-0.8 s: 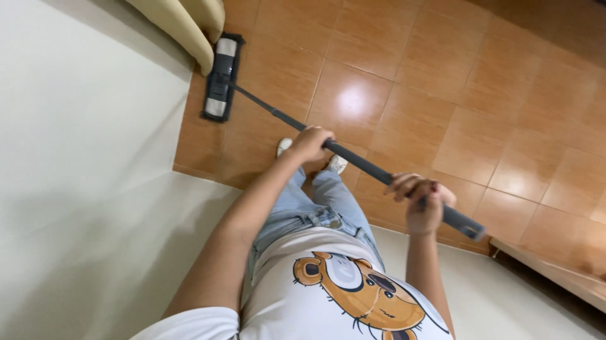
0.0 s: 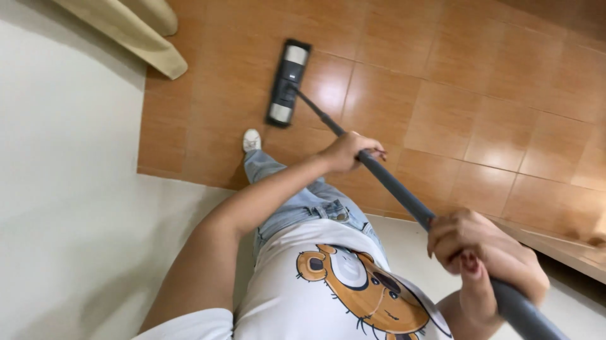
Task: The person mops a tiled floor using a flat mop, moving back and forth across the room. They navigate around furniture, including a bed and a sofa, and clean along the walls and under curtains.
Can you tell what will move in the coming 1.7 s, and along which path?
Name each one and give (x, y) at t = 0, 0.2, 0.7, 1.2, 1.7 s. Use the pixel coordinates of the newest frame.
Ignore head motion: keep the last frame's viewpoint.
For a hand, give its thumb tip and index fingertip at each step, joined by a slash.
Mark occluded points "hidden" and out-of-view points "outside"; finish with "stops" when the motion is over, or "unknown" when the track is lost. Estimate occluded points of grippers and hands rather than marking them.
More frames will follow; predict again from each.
flat mop with gray handle: (331, 125) (409, 141) (411, 139) (235, 115) (221, 126)
left hand: (379, 150)/(382, 151) (434, 171)/(434, 172) (426, 172)/(435, 172) (282, 134)/(284, 131) (270, 137)/(271, 136)
right hand: (472, 261)/(456, 268) (478, 262)/(480, 266) (582, 289)/(556, 295) (349, 160)/(347, 182) (323, 179)/(326, 196)

